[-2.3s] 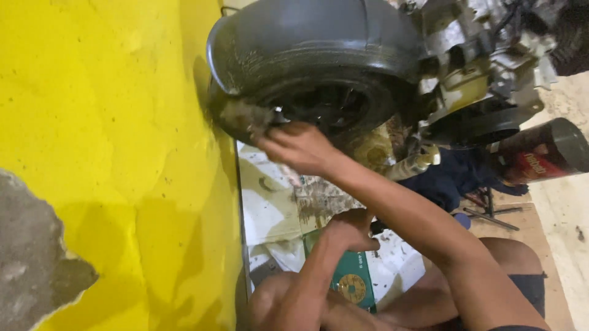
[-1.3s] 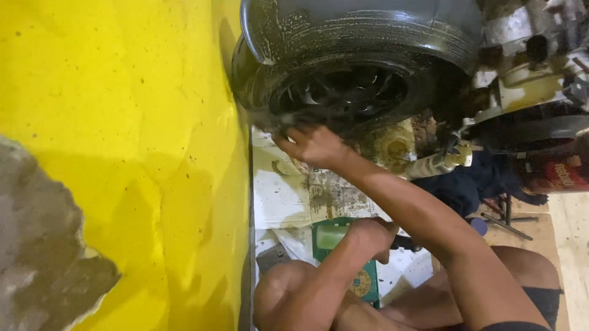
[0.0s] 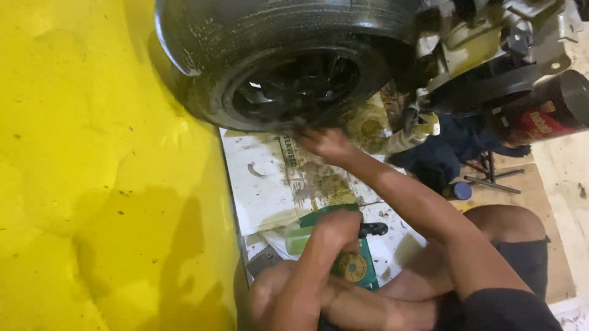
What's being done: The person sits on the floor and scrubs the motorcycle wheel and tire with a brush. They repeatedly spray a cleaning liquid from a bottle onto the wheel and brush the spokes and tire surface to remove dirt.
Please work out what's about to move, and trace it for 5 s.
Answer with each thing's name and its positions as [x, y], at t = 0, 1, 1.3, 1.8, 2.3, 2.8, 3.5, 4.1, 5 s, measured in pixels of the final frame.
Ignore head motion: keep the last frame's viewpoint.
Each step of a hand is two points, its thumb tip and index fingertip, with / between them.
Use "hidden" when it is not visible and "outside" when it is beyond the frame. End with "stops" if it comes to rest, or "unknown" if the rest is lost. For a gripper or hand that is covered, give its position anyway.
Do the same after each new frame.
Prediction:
paintbrush with pale handle: [304, 133] [357, 112] [350, 113] [347, 128] [344, 129] [367, 124] [344, 86] [326, 127] [353, 122]
green spray bottle with black nozzle: [322, 236] [299, 174] [302, 174] [312, 179] [305, 176] [318, 188] [322, 195] [328, 194] [325, 203]
left hand: [354, 245]/[356, 232] [315, 186]/[293, 153] [320, 185]/[298, 154] [323, 188]/[303, 156] [322, 179]/[299, 149] [335, 191]/[316, 166] [336, 201]/[316, 171] [338, 202]/[322, 173] [334, 206]/[318, 180]
right hand: [320, 164]/[300, 143] [343, 121]/[345, 128] [337, 128]/[343, 129] [336, 127]/[339, 129] [335, 125]/[339, 123] [351, 120]/[353, 117] [348, 97]/[356, 82] [329, 130]/[326, 123] [342, 112]/[341, 102]

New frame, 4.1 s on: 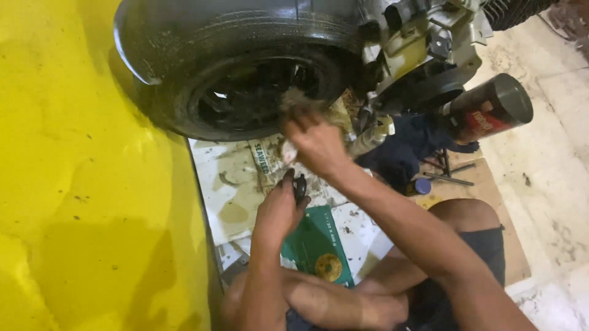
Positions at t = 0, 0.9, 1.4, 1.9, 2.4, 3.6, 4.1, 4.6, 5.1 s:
paintbrush with pale handle: [292, 129] [313, 121] [319, 98] [314, 122] [278, 104] [261, 126] [259, 123] [246, 108] [242, 116]
green spray bottle with black nozzle: [298, 193] [296, 202] [296, 196] [298, 201] [297, 205] [309, 208] [310, 210] [311, 211] [306, 210]
left hand: [308, 200]/[292, 173] [304, 204]/[288, 180] [304, 211]/[289, 184] [305, 212]/[288, 188] [303, 217]/[291, 193] [313, 219]/[304, 197] [314, 222]/[305, 199] [311, 223]/[307, 201] [309, 223]/[303, 201]
right hand: [295, 132]/[291, 125] [302, 112]/[300, 102] [303, 106]/[308, 102] [306, 132]/[300, 117] [274, 126]/[271, 120] [255, 142]/[257, 145] [262, 138]/[260, 135] [255, 128]/[240, 112] [234, 119]/[233, 120]

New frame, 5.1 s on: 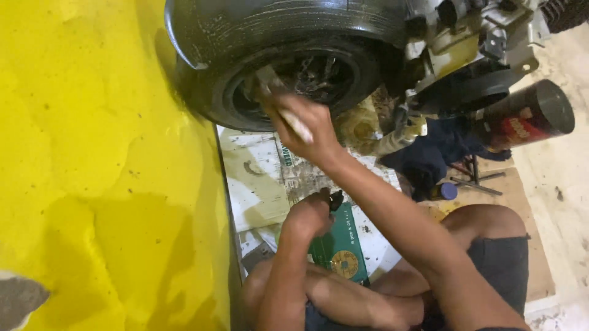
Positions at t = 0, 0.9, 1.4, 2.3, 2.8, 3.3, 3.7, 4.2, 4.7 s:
paintbrush with pale handle: [282, 106] [267, 112] [281, 99] [250, 128] [258, 126] [257, 107] [251, 100] [283, 135] [301, 135]
green spray bottle with black nozzle: [328, 206] [245, 173] [252, 165] [237, 170] [242, 163] [248, 165] [252, 163] [243, 162] [251, 165]
left hand: [330, 219]/[325, 197] [265, 167]/[248, 163] [267, 167]/[251, 159] [250, 165]/[240, 167] [254, 166]/[240, 162] [257, 167]/[247, 163] [260, 168]/[248, 161] [255, 168]/[240, 161] [261, 166]/[246, 159]
right hand: [273, 108]/[273, 109] [260, 116]/[265, 113] [260, 100]/[263, 99] [240, 127]/[249, 122] [246, 124]/[249, 116] [238, 105]/[244, 103] [240, 110]/[248, 107] [284, 150]/[283, 136] [284, 128]/[285, 128]

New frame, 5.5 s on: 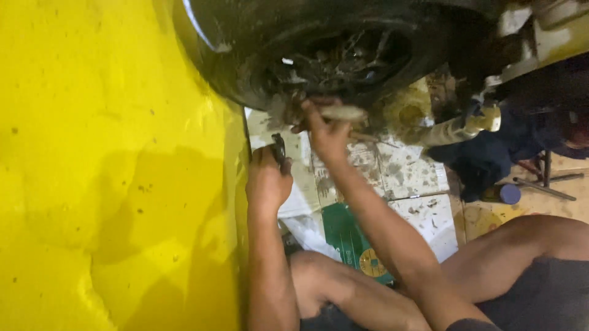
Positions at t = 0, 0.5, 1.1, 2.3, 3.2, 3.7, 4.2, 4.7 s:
paintbrush with pale handle: [318, 112] [318, 109] [323, 102] [281, 103] [340, 83] [340, 78] [440, 163] [499, 262]
green spray bottle with black nozzle: [279, 154] [275, 151] [279, 147] [273, 152] [284, 134] [319, 134] [341, 160] [328, 162]
left hand: [285, 155]/[271, 144] [285, 158]/[270, 147] [288, 156]/[272, 146] [288, 157]/[286, 153] [284, 139]/[273, 130] [318, 147]/[309, 122] [333, 179]/[327, 152] [317, 183]/[296, 150]
right hand: [300, 100]/[304, 100] [304, 111]/[309, 115] [316, 117]/[319, 103] [276, 92]/[278, 106] [326, 60]/[334, 62] [335, 81]/[339, 74] [435, 172]/[436, 159] [509, 273]/[498, 243]

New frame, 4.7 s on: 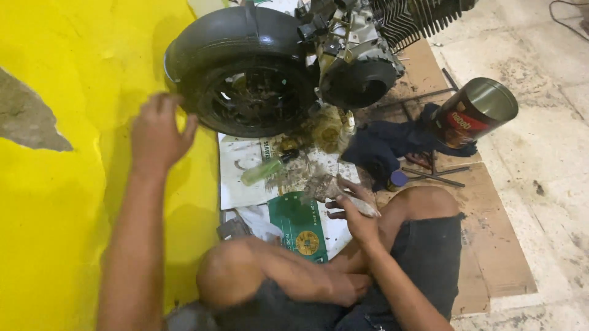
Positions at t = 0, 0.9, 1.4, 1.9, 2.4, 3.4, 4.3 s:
paintbrush with pale handle: [339, 193] [341, 175] [305, 147] [290, 119] [259, 142] stops
left hand: [197, 121]/[184, 103] [135, 69]/[140, 70] [254, 138]/[253, 133] [261, 172]/[255, 171] [239, 143]/[237, 141] [237, 141]/[236, 137] [244, 140]/[243, 137]
right hand: [340, 196]/[341, 184] [336, 171]/[338, 164] [294, 151]/[301, 150] [278, 127]/[285, 127] [254, 143]/[256, 144] [266, 139]/[266, 142] [264, 142]/[260, 137]

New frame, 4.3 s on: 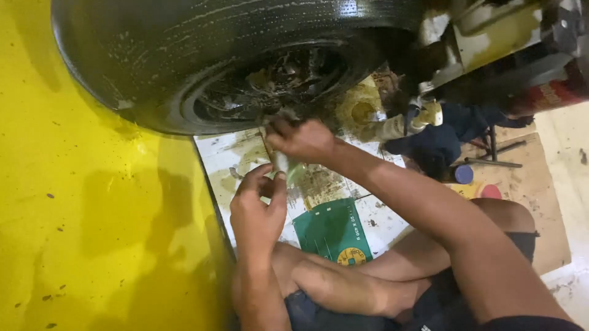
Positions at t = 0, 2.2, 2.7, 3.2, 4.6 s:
paintbrush with pale handle: [279, 143] [357, 113] [331, 139] [341, 131] [360, 110]
left hand: [281, 178]/[272, 168] [262, 169]/[251, 160] [274, 168]/[263, 158] [288, 166]/[279, 155] [299, 169]/[291, 158]
right hand: [281, 146]/[276, 140] [350, 112]/[357, 108] [340, 124]/[328, 131] [331, 124]/[342, 111] [327, 121]/[333, 117]

